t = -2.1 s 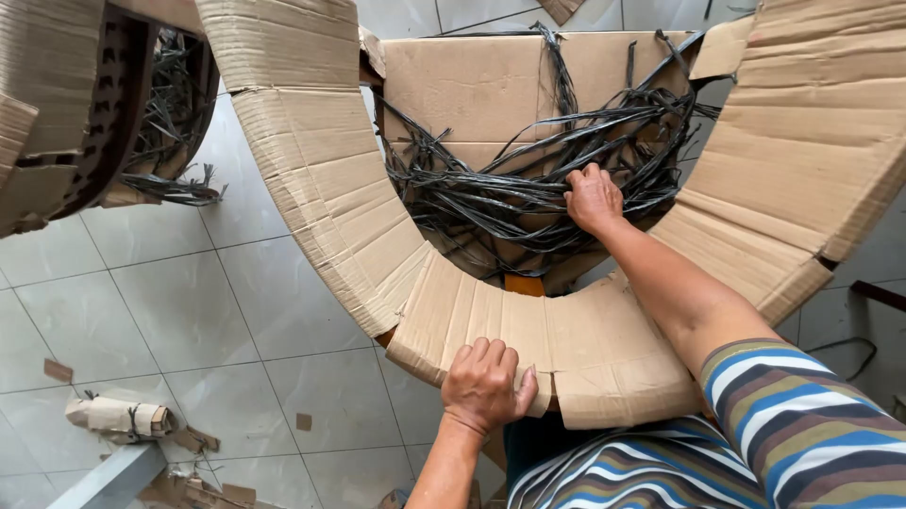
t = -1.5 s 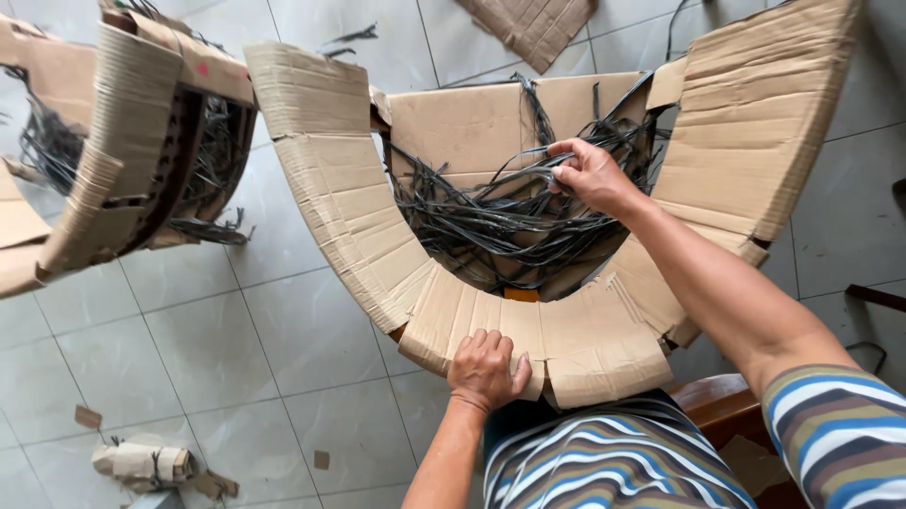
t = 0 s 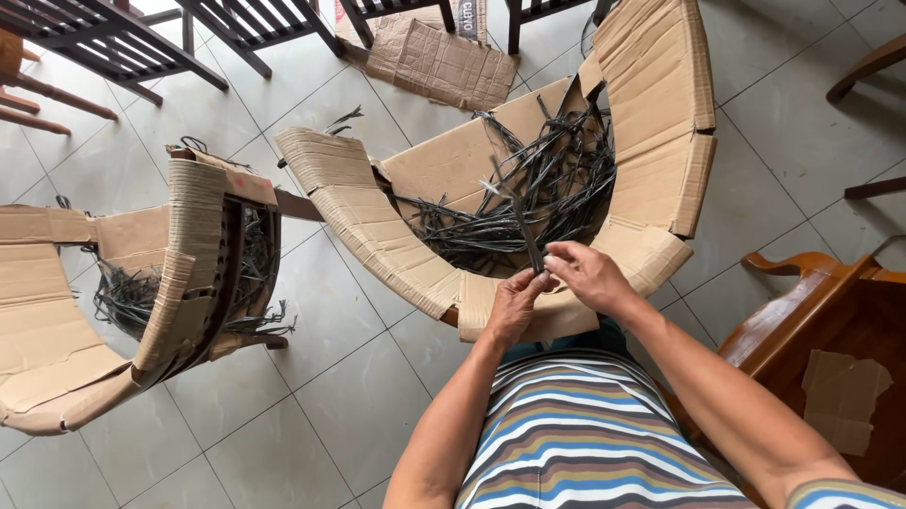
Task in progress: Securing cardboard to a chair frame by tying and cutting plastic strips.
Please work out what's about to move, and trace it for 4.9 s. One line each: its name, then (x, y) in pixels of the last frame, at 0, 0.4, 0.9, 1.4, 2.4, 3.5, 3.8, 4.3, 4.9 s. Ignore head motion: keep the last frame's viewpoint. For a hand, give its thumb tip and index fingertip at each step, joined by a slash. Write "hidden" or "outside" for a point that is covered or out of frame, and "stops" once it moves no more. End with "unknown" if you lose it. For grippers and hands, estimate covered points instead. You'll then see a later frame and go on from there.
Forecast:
dark gray plastic strip: (528, 240) (540, 248) (643, 199) (639, 255) (628, 290) (643, 353) (649, 321) (625, 323) hidden
left hand: (552, 272)/(556, 267) (555, 276)/(559, 274) (548, 275)/(549, 285) (566, 290)/(561, 301) (559, 287)/(558, 297) (548, 300)/(543, 305) (553, 295)/(541, 294) (562, 288)/(558, 290) (576, 273)/(565, 278)
right hand: (547, 262)/(546, 252) (530, 235)/(523, 245) (755, 107)/(733, 116) (637, 261)/(632, 239) (693, 300)/(699, 267) (697, 363)/(690, 362) (662, 338)/(651, 341) (633, 329)/(630, 334) (592, 322)/(593, 332)

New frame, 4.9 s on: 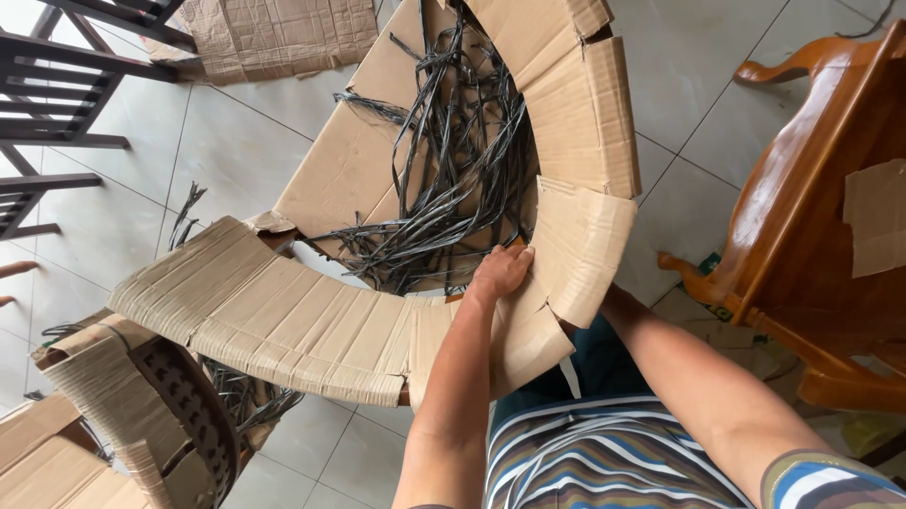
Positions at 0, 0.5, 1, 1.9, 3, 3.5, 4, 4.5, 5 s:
dark gray plastic strip: hidden hidden (522, 253) (602, 311) (558, 303) (557, 299) (628, 330) (589, 322) (573, 306)
left hand: (532, 248)/(527, 248) (528, 239)/(529, 248) (517, 247)/(522, 249) (607, 319)/(611, 312) (593, 298)/(586, 322) (578, 293)/(568, 312) (597, 312)/(587, 325) (591, 317)/(583, 328) (571, 283)/(566, 302)
right hand: (576, 282)/(583, 289) (579, 278)/(584, 285) (593, 293)/(598, 297) (596, 300)/(608, 299) (616, 349)/(604, 309) (607, 325)/(605, 330) (706, 338)/(691, 343) (599, 350)/(592, 306) (579, 341)/(589, 323)

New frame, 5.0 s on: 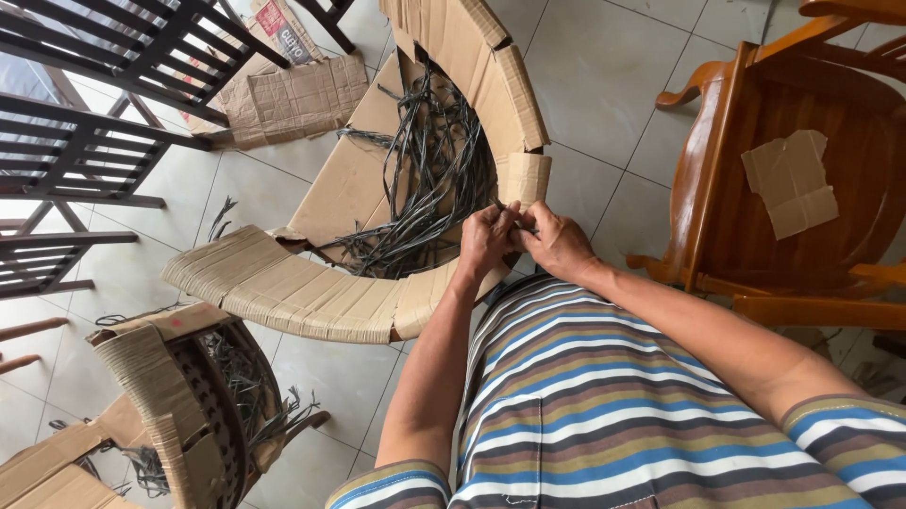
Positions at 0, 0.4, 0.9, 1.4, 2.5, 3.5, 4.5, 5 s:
dark gray plastic strip: (514, 218) (511, 223) (521, 207) (515, 214) (525, 231) (540, 238) (508, 211) (506, 216)
left hand: (512, 205)/(513, 226) (505, 196)/(509, 218) (523, 218)/(518, 205) (512, 232)/(506, 210) (520, 238)/(514, 241) (514, 223)/(520, 235) (527, 230)/(526, 238) (526, 228)/(525, 235)
right hand: (517, 234)/(524, 222) (522, 234)/(515, 217) (528, 220)/(532, 223) (522, 232)/(529, 229) (526, 232)/(522, 229) (580, 245)/(581, 254) (528, 222)/(518, 210) (522, 222)/(515, 221)

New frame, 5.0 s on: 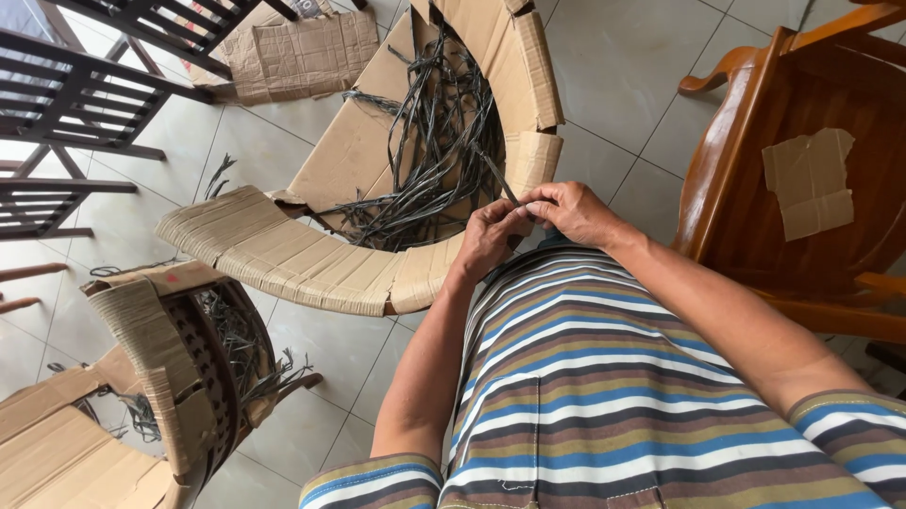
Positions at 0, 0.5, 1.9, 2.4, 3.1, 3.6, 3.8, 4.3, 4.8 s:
dark gray plastic strip: (512, 198) (507, 196) (516, 211) (519, 207) (527, 214) (514, 214) stops
left hand: (532, 211)/(530, 218) (525, 199)/(523, 205) (516, 215)/(512, 207) (528, 222)/(523, 215) (515, 233)/(513, 233) (454, 271)/(447, 277) (451, 269)/(448, 279) (459, 251)/(450, 266) (456, 253)/(449, 265)
right hand: (528, 205)/(521, 203) (536, 199)/(533, 204) (527, 213)/(525, 216) (527, 212)/(528, 215) (543, 201)/(549, 206) (591, 196)/(590, 198) (521, 230)/(519, 231) (471, 274)/(473, 258) (457, 233)/(460, 232)

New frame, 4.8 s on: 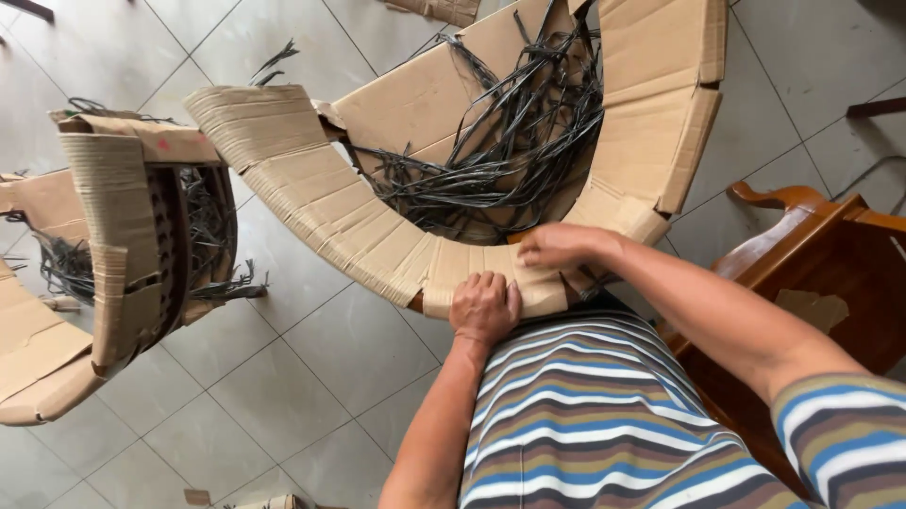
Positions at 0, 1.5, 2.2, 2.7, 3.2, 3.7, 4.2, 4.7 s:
dark gray plastic strip: hidden (498, 169) (475, 274) (462, 271) (473, 273) (477, 291) (480, 278) (465, 282)
left hand: (515, 286)/(501, 292) (514, 285)/(497, 292) (472, 231)/(496, 237) (464, 245)/(478, 255) (483, 288)/(486, 293) (447, 282)/(434, 260) (475, 290)/(481, 268) (463, 291)/(470, 282)
right hand: (521, 263)/(518, 258) (522, 184)/(512, 142) (508, 340)/(498, 331) (518, 302)/(507, 289) (477, 268)/(466, 264) (482, 282)/(469, 281) (490, 287)/(478, 281) (453, 310)/(463, 242)

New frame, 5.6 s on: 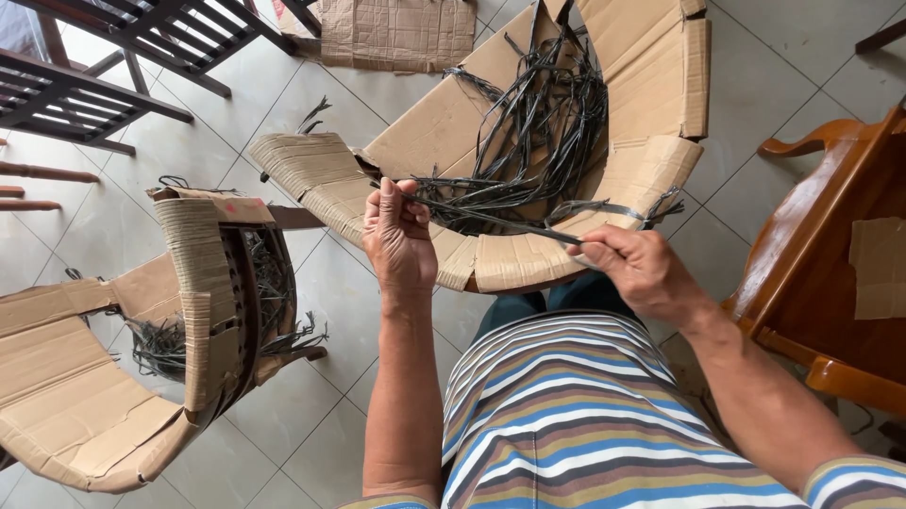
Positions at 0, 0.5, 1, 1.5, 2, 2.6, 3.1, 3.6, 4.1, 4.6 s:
dark gray plastic strip: (517, 226) (575, 235) (590, 240) (601, 250) (609, 259) (687, 292) (640, 303) (626, 299) (577, 282) hidden
left hand: (383, 185)/(390, 192) (472, 185)/(465, 201) (454, 171)/(455, 183) (579, 221)/(570, 232) (585, 214)/(583, 222) (567, 236)/(555, 239) (606, 225)/(587, 234) (598, 221)/(588, 234) (546, 234)/(531, 241) (529, 233)/(521, 237)
right hand: (578, 243)/(567, 252) (664, 279)/(646, 275) (718, 298)/(701, 304) (609, 273)/(637, 216) (651, 289)/(631, 279) (667, 305)/(658, 299) (623, 310)/(630, 321) (620, 301)/(622, 312) (581, 292)/(580, 300) (532, 270)/(538, 278)

